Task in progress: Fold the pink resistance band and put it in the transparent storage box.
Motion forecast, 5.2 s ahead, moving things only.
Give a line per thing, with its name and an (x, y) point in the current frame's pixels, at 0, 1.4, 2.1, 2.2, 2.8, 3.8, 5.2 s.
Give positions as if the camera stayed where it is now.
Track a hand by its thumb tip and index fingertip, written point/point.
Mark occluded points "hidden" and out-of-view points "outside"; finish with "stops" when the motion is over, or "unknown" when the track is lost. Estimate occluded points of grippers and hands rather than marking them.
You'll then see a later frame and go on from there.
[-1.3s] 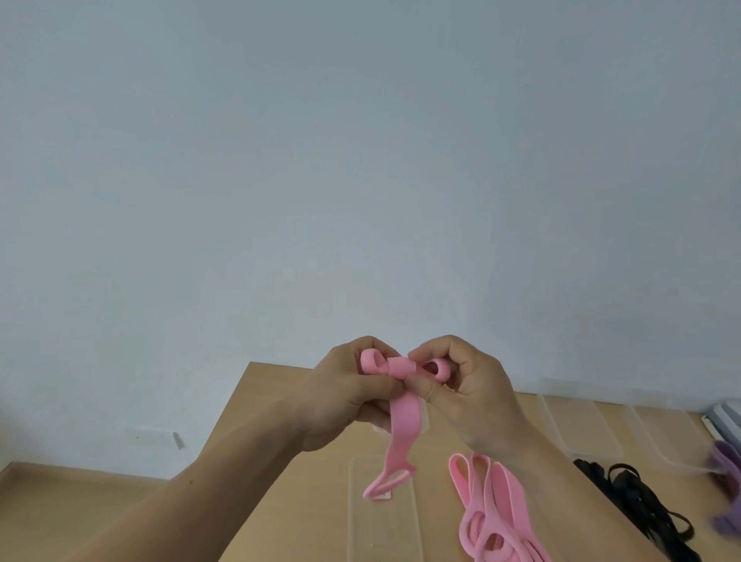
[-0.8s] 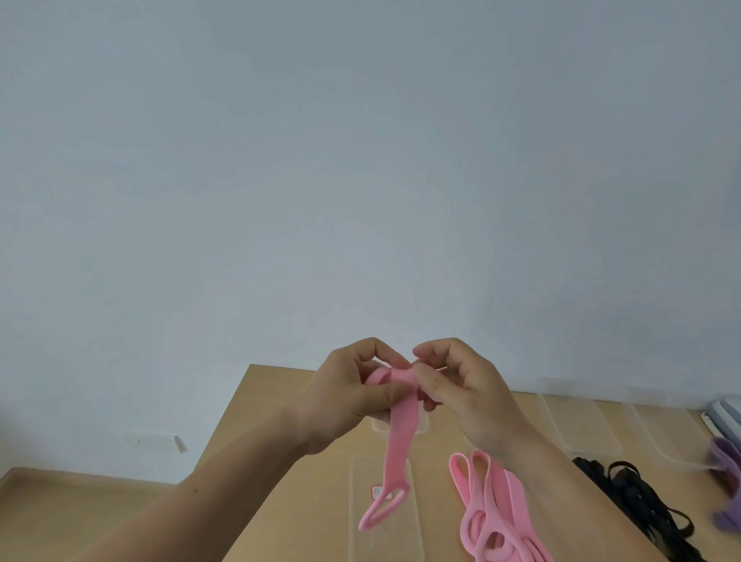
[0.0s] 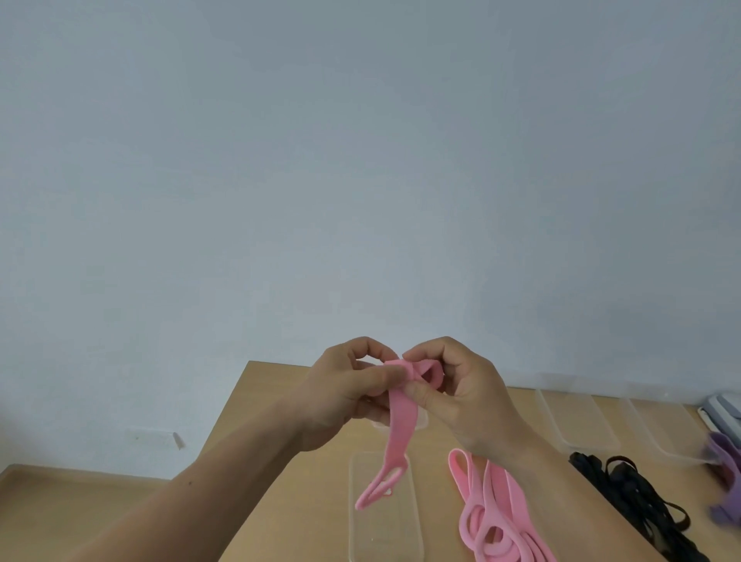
pink resistance band: (402, 408) (404, 409) (406, 410) (405, 404) (403, 401) (407, 402) (392, 383)
left hand: (408, 375)/(394, 369) (405, 385)/(400, 372) (401, 407)/(398, 389) (397, 401)/(398, 389) (406, 404)/(401, 379) (403, 406)/(405, 382) (381, 380)/(399, 379)
right hand: (403, 382)/(405, 364) (404, 392)/(408, 364) (403, 387)/(409, 361) (406, 391)/(409, 362) (412, 371)/(404, 382) (411, 375)/(410, 371) (419, 374)/(420, 371)

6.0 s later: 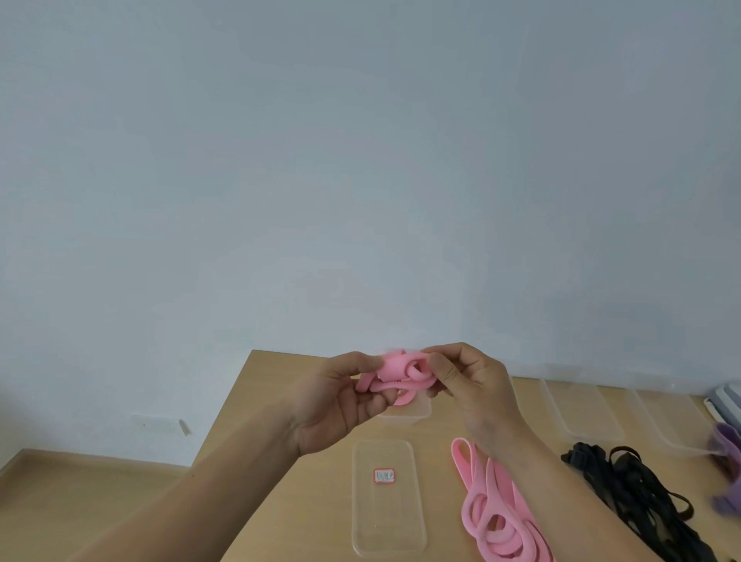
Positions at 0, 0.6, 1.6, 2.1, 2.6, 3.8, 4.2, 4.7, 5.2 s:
pink resistance band: (397, 371) (393, 377) (377, 380) (342, 400) (354, 435) (390, 402) (397, 400) (400, 400) (403, 404)
left hand: (382, 367)/(401, 373) (381, 370)/(390, 374) (358, 377)/(346, 382) (322, 379)/(336, 385) (347, 419)/(353, 435) (386, 389)/(398, 384) (397, 404)/(401, 384) (395, 387)/(398, 379) (356, 427)/(361, 413)
right hand: (431, 357)/(420, 357) (422, 372)/(418, 359) (372, 378)/(370, 353) (338, 402)/(333, 374) (355, 451)/(358, 426) (406, 415)/(399, 404) (396, 404)/(396, 395) (413, 394)/(414, 397) (408, 438)/(413, 424)

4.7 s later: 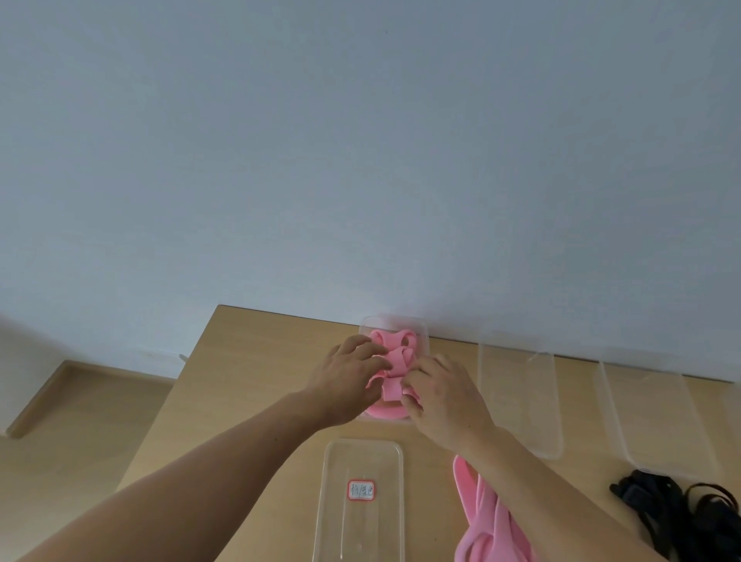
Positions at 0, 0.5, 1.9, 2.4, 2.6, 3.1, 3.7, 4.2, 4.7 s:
transparent lid with label: (360, 508) (360, 508) (377, 402) (391, 372) (392, 373) (394, 378) (392, 375) (391, 369) (395, 371)
left hand: (383, 377)/(391, 362) (324, 432)/(336, 409) (331, 375)/(336, 357) (354, 345)/(355, 329) (354, 347)/(356, 335) (409, 370)/(397, 329) (412, 374)/(399, 327) (401, 357)/(397, 323) (404, 362)/(394, 323)
right hand: (406, 392)/(409, 393) (392, 455)/(402, 432) (399, 364)/(404, 366) (413, 333)/(427, 349) (422, 349)/(429, 353) (417, 348)/(427, 371) (418, 335)/(417, 350) (414, 396)/(417, 416) (410, 417)/(414, 422)

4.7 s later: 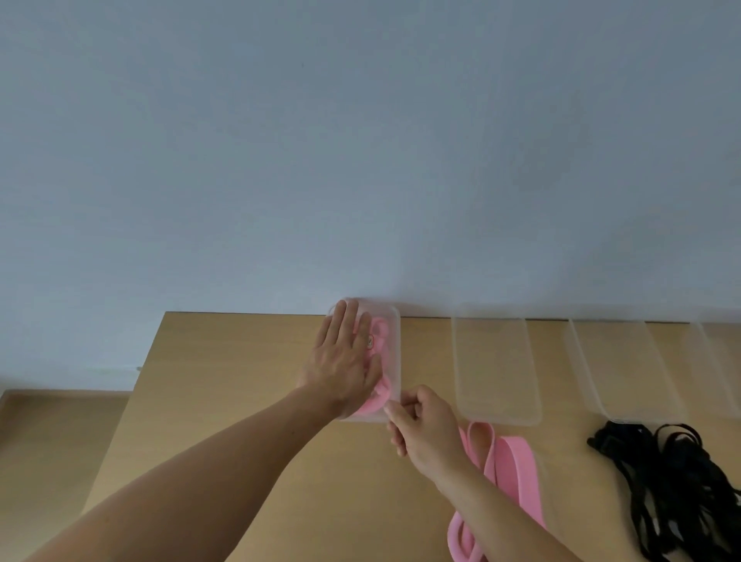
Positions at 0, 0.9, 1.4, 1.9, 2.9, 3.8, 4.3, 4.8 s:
pink resistance band: hidden (493, 529) (507, 532) (625, 544) outside outside outside outside
left hand: (376, 350)/(362, 309) (440, 475)/(440, 425) (485, 545)/(480, 490) (606, 557)/(640, 436) outside outside outside outside
right hand: (389, 405)/(394, 410) (509, 503)/(529, 512) (516, 520)/(527, 536) (646, 526)/(645, 522) outside outside outside outside

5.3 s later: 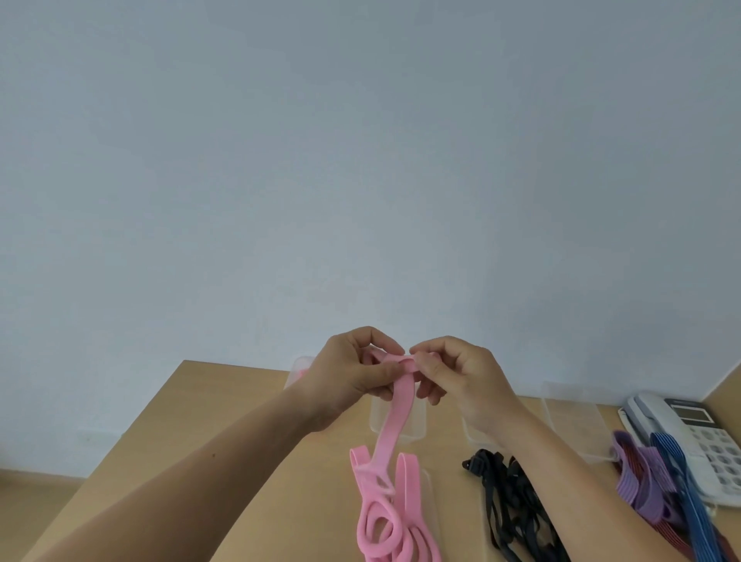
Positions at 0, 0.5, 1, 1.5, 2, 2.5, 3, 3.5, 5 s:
pink resistance band: (396, 417) (405, 427) (401, 406) (407, 430) (420, 426) (442, 428) (412, 405) (386, 391) (398, 394)
left hand: (413, 367)/(399, 359) (405, 379)/(402, 373) (406, 374)/(404, 359) (411, 384)/(407, 378) (429, 395)/(419, 374) (444, 395)/(428, 395) (417, 375)/(409, 361) (391, 370)/(385, 368) (402, 369)/(397, 362)
right hand: (414, 358)/(409, 356) (413, 368)/(410, 363) (413, 377)/(413, 360) (416, 374)/(417, 370) (434, 385)/(431, 381) (441, 381)/(441, 377) (422, 371)/(418, 365) (394, 363)/(394, 353) (402, 383)/(402, 362)

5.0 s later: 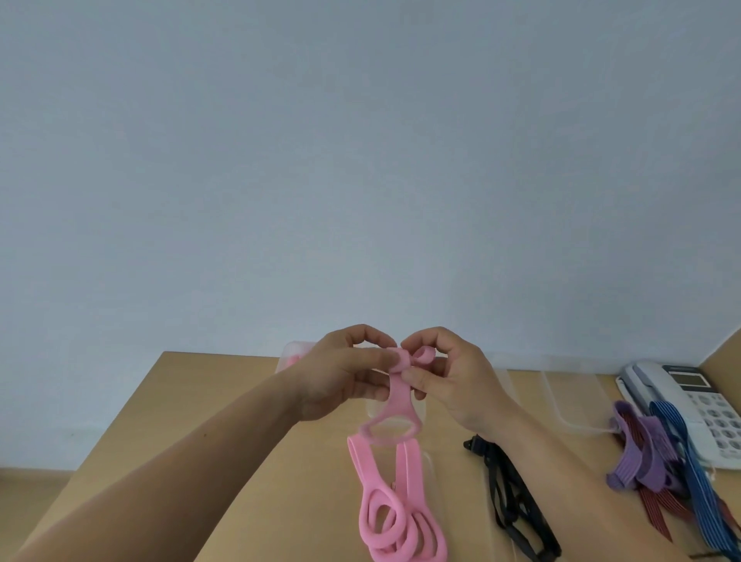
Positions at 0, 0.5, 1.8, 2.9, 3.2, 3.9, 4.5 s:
pink resistance band: (399, 388) (402, 386) (405, 377) (400, 372) (393, 368) (354, 396) (400, 381)
left hand: (403, 361)/(397, 352) (405, 377)/(403, 338) (400, 388)/(402, 355) (405, 387)/(400, 357) (397, 374)/(391, 348) (352, 382)/(363, 391) (375, 365)/(375, 375)
right hand: (403, 374)/(403, 353) (407, 352)/(407, 360) (404, 357)/(405, 363) (412, 358)/(413, 350) (398, 362)/(401, 355) (352, 408)/(354, 387) (407, 393)/(409, 387)

